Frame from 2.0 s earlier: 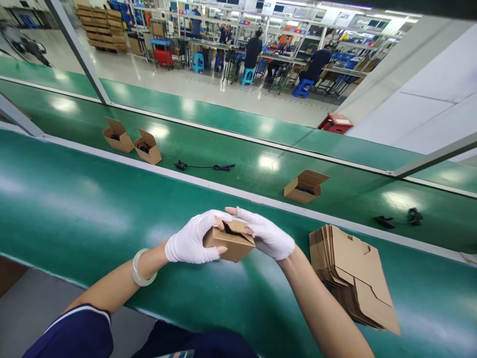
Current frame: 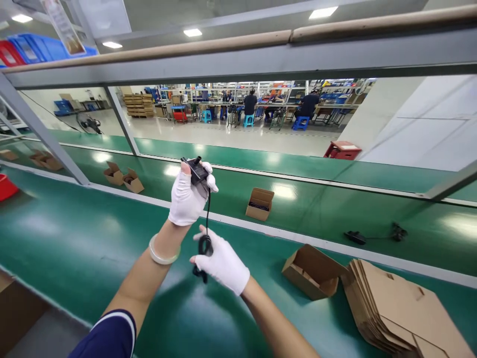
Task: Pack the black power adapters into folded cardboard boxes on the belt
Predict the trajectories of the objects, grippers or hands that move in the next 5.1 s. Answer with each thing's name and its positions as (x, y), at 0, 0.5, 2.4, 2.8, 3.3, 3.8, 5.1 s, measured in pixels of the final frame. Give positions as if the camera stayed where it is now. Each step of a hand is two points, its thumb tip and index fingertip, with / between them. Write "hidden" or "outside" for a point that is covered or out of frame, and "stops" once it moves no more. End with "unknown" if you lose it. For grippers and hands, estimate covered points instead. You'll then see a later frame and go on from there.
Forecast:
small brown cardboard box: (313, 273) (313, 273) (242, 199) (160, 185) stops
small brown cardboard box: (406, 310) (406, 310) (438, 330) (333, 280) (273, 256) (267, 280) (270, 255)
black power adapter with cord: (198, 174) (271, 245) (243, 200) (237, 199) stops
left hand: (184, 158)/(201, 164) (276, 248)/(268, 236) (235, 193)/(235, 189) (338, 331)/(307, 237) (269, 251)/(265, 227) (272, 281)/(273, 251) (260, 276)/(257, 231)
right hand: (188, 260)/(194, 232) (277, 247)/(268, 235) (447, 278)/(465, 300) (356, 232)/(353, 228) (303, 242)/(298, 228) (270, 260)/(269, 268) unknown

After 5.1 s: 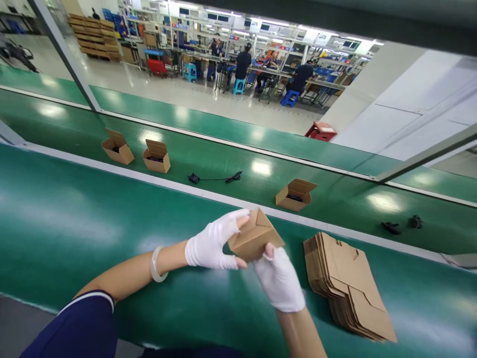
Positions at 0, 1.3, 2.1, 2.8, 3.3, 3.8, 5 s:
small brown cardboard box: (256, 237) (320, 259) (320, 259) (297, 254) (284, 242) (244, 180) (173, 158)
small brown cardboard box: (354, 281) (354, 281) (354, 281) (354, 281) (354, 281) (359, 286) (250, 266)
black power adapter with cord: (195, 179) (192, 161) (270, 248) (275, 246) (277, 246) (242, 184) (173, 164)
left hand: (240, 253)/(242, 210) (172, 131)/(199, 148) (264, 237)/(265, 228) (275, 248)/(284, 236) (260, 228)/(265, 217) (237, 174)/(231, 165) (249, 261)/(241, 214)

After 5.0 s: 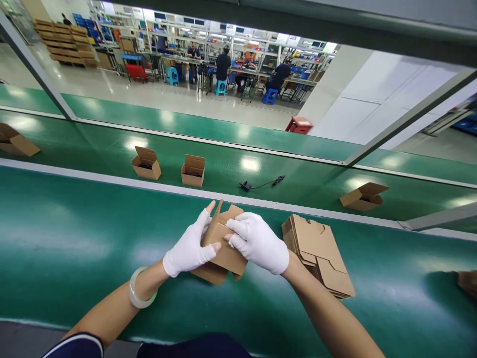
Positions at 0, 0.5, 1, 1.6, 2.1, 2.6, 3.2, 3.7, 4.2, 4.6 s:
small brown cardboard box: (224, 246) (233, 236) (233, 255) (223, 227) (275, 220) (272, 227) (272, 227) (272, 227) (271, 231) (272, 231)
black power adapter with cord: (245, 186) (245, 186) (245, 186) (245, 186) (197, 177) (185, 174) (175, 150) (211, 208) (283, 218) (258, 227)
left hand: (223, 243)/(217, 203) (226, 250)/(220, 236) (227, 262)/(222, 244) (218, 235)/(216, 213) (200, 188)/(197, 170) (190, 176)/(187, 172) (150, 128)/(176, 137) (206, 196)/(211, 194) (261, 223)/(257, 206) (258, 230)/(263, 217)
right hand: (224, 230)/(230, 234) (249, 217)/(236, 203) (239, 244)/(226, 217) (238, 220)/(235, 222) (264, 229)/(263, 236) (225, 205)/(224, 203) (158, 235)/(163, 212) (215, 208)/(213, 197) (289, 217)/(288, 216) (263, 233)/(261, 232)

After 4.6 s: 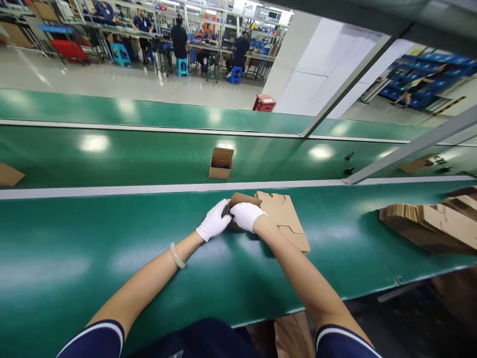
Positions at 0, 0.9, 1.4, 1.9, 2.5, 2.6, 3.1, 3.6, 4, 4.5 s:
small brown cardboard box: (240, 211) (232, 187) (227, 162) (30, 166) stops
small brown cardboard box: (285, 219) (285, 219) (287, 218) (260, 207) (214, 238) (211, 242) (212, 237) (208, 248) (197, 217) (214, 206)
black power adapter with cord: (227, 210) (230, 193) (228, 166) (196, 165) stops
left hand: (228, 213)/(231, 200) (220, 182)/(221, 177) (231, 166)/(219, 157) (249, 219)/(235, 186) (208, 234)/(205, 197) (206, 238)/(208, 205) (210, 239)/(211, 221) (206, 252)/(205, 234) (192, 219)/(190, 200) (187, 209)/(183, 189)
right hand: (233, 215)/(232, 215) (277, 191)/(280, 199) (300, 190)/(299, 195) (286, 180)/(270, 180) (217, 215)/(213, 213) (214, 220)/(208, 219) (218, 214)/(206, 210) (213, 239)/(208, 235) (223, 205)/(217, 208) (214, 220)/(209, 222)

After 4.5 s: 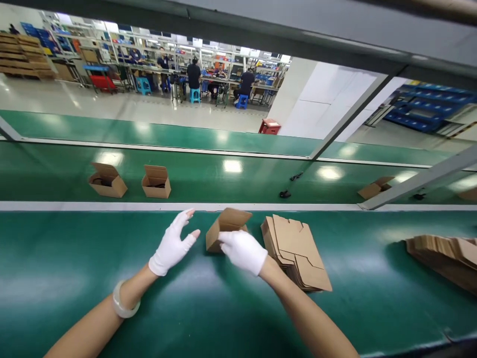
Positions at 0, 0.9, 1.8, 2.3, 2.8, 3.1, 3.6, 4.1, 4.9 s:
small brown cardboard box: (226, 230) (228, 245) (228, 245) (228, 245) (220, 249) (222, 245) stops
black power adapter with cord: (285, 194) (241, 186) (71, 220) (182, 262) (215, 258) (210, 254) (210, 250) (220, 246) (215, 244)
left hand: (197, 231)/(194, 209) (195, 205)/(193, 195) (129, 208)/(134, 194) (209, 253)/(210, 223) (213, 256)/(216, 235) (211, 258)/(211, 234) (215, 256)/(209, 235) (212, 237)/(213, 228) (206, 238)/(209, 228)
right hand: (223, 244)/(218, 245) (245, 187)/(244, 189) (169, 241)/(169, 226) (214, 234)/(213, 231) (224, 247)/(221, 250) (220, 256)/(216, 257) (219, 256)/(214, 253) (280, 231)/(273, 231) (222, 282)/(221, 261)

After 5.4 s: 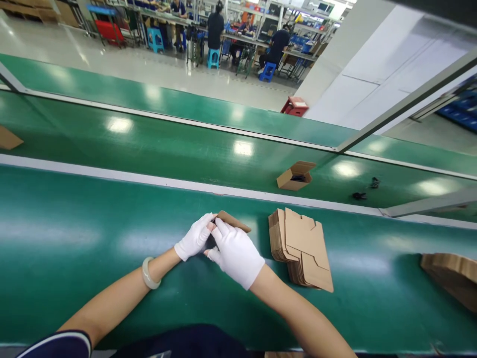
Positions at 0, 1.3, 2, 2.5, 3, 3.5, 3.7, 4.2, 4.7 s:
small brown cardboard box: (226, 227) (87, 161) (87, 161) (87, 161) (87, 161) (87, 161) (87, 161) (87, 161) hidden
small brown cardboard box: (307, 247) (301, 245) (232, 233) (235, 256) (244, 263) (242, 266) (236, 226) (250, 236) (244, 240)
black power adapter with cord: (212, 239) (176, 162) (176, 162) (176, 162) hidden hidden hidden hidden hidden
black power adapter with cord: (359, 196) (359, 196) (359, 196) (359, 196) (359, 196) (359, 196) (359, 196) (359, 196) (262, 178)
left hand: (212, 222)/(218, 216) (216, 204)/(205, 168) (232, 233)/(231, 203) (235, 258)/(232, 237) (237, 270)/(235, 250) (238, 271)/(243, 251) (233, 241)/(231, 211) (242, 192)/(239, 180) (261, 183)/(259, 178)
right hand: (205, 249)/(210, 226) (317, 215)/(320, 216) (263, 220)/(264, 205) (259, 238)/(246, 227) (251, 247)/(235, 224) (242, 244)/(236, 242) (263, 227)/(251, 225) (251, 250)/(251, 249) (248, 267)/(254, 267)

